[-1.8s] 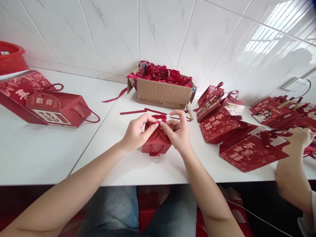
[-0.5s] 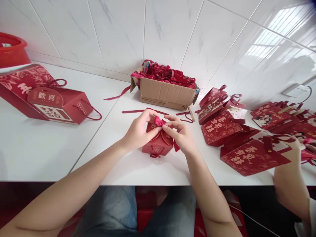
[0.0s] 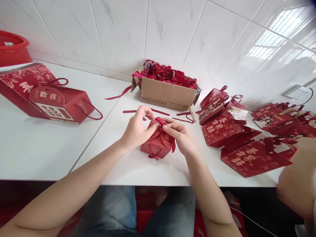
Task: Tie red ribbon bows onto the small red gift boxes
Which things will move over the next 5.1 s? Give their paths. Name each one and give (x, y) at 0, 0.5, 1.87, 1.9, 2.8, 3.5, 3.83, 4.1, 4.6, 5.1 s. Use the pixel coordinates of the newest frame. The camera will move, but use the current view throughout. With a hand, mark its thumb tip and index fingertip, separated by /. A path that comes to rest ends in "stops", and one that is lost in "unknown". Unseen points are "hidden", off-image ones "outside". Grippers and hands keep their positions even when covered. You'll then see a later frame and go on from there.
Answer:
left hand: (158, 124)/(155, 119) (161, 128)/(160, 127) (156, 127)/(159, 128) (155, 127)/(159, 128) (153, 127)/(158, 129) (151, 125)/(157, 127) stops
right hand: (163, 127)/(161, 131) (162, 127)/(157, 130) (174, 129)/(162, 129) (174, 129)/(161, 128) (177, 130)/(161, 134) (175, 134)/(159, 132) (171, 132)/(163, 127) (172, 135)/(159, 132) (173, 135)/(156, 131) (168, 137)/(153, 131)

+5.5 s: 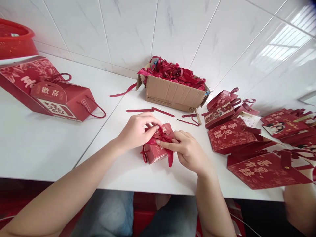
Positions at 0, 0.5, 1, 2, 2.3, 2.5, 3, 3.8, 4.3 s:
left hand: (156, 127)/(162, 127) (157, 126)/(163, 126) (157, 127)/(164, 127) (159, 127)/(163, 127) (158, 126)/(163, 127) (157, 126)/(162, 127) (157, 125)/(161, 127) (156, 127)/(157, 126) (160, 134)/(157, 137)
right hand: (175, 144)/(157, 143) (174, 144)/(156, 145) (176, 146)/(157, 146) (176, 141)/(165, 135) (177, 144)/(164, 136) (177, 146)/(163, 138) (175, 149)/(162, 137) (189, 126)/(184, 127) (175, 145)/(178, 142)

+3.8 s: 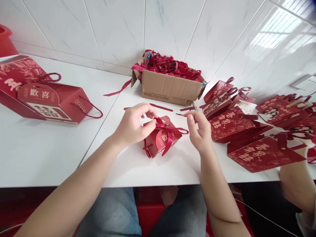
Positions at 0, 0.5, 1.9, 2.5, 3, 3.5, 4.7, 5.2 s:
small red gift box with ribbon bow: (161, 138) (160, 138) (188, 115) (263, 184) (254, 142) (248, 124) stops
red floral gift bag with gold characters: (17, 80) (17, 80) (17, 80) (17, 80) (17, 80) (17, 80) (17, 80) outside
left hand: (155, 121)/(157, 120) (160, 128)/(158, 131) (151, 117)/(148, 109) (154, 119)/(153, 112) (157, 121)/(155, 116) (156, 121)/(155, 116) (78, 91)/(39, 77) (4, 69)/outside
right hand: (189, 118)/(184, 119) (176, 138)/(179, 134) (184, 117)/(204, 103) (244, 176)/(294, 187) (242, 137)/(265, 138) (245, 127)/(276, 129) (210, 125)/(239, 117) (211, 126)/(235, 118)

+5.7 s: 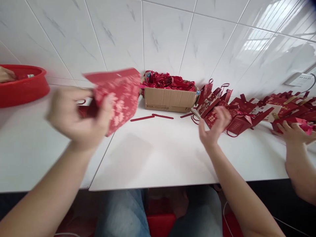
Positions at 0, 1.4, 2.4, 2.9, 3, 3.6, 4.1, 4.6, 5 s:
red floral gift bag with gold characters: (117, 99) (159, 147) (162, 142) (159, 149) (158, 148) (160, 133) (165, 135) (165, 138) (165, 139)
tan handle strap with gold stud: (197, 115) (197, 115) (195, 114) (188, 126) (183, 132) (166, 135) (165, 142) (166, 144) (167, 147)
left hand: (113, 100)/(95, 98) (159, 127)/(154, 134) (160, 128)/(153, 133) (159, 129)/(152, 134) (157, 130)/(150, 136) (159, 138)/(159, 138) (163, 145)/(164, 144) (164, 147)/(164, 146) (164, 147)/(164, 149)
right hand: (202, 120)/(212, 108) (162, 129)/(165, 132) (193, 113)/(191, 114) (186, 122)/(187, 119) (183, 127)/(184, 125) (171, 139)/(168, 140) (172, 142)/(169, 144) (172, 147)/(170, 148) (172, 148)/(171, 149)

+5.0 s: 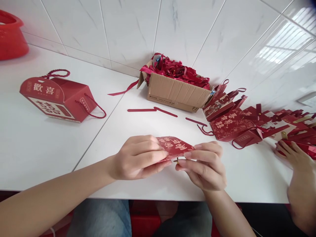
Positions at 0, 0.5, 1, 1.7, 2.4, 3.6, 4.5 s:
red floral gift bag with gold characters: (173, 147) (171, 149) (174, 143) (179, 137) (171, 158) (171, 137) (170, 137)
tan handle strap with gold stud: (178, 163) (177, 164) (180, 156) (188, 147) (166, 137) (168, 152) (162, 148)
left hand: (170, 160)/(171, 164) (171, 165)/(168, 166) (180, 168)/(168, 162) (173, 154)/(169, 155) (140, 120)/(144, 121) (169, 157)/(169, 156) (169, 145)/(174, 148)
right hand: (182, 164)/(180, 163) (178, 162)/(184, 157) (189, 144)/(191, 147) (196, 138)/(198, 142) (183, 156)/(187, 157) (171, 155)/(170, 156) (170, 153)/(172, 154)

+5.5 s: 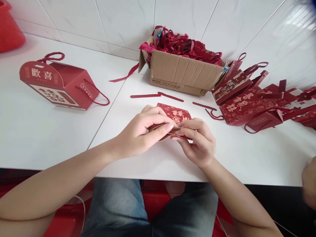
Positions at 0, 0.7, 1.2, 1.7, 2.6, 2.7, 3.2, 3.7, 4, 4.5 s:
red floral gift bag with gold characters: (172, 120) (175, 124) (175, 132) (166, 162) (159, 167) (159, 167) (158, 168) (167, 156) (171, 148) (180, 130)
tan handle strap with gold stud: (165, 132) (163, 135) (161, 145) (170, 162) (170, 162) (170, 162) (171, 162) (165, 157) (164, 152) (165, 150)
left hand: (172, 126)/(177, 130) (175, 136)/(182, 136) (173, 153)/(182, 150) (176, 232)/(199, 152) (169, 143)/(188, 151) (169, 144)/(187, 153) (164, 150)/(191, 149) (170, 176)/(197, 147) (170, 157)/(194, 146) (180, 159)/(187, 150)
right hand: (175, 136)/(175, 135) (176, 141)/(186, 133) (173, 150)/(187, 138) (191, 153)/(201, 139) (185, 154)/(193, 141) (184, 155)/(192, 142) (185, 154)/(192, 142) (182, 152)/(191, 144) (185, 150)/(196, 144) (183, 151)/(191, 161)

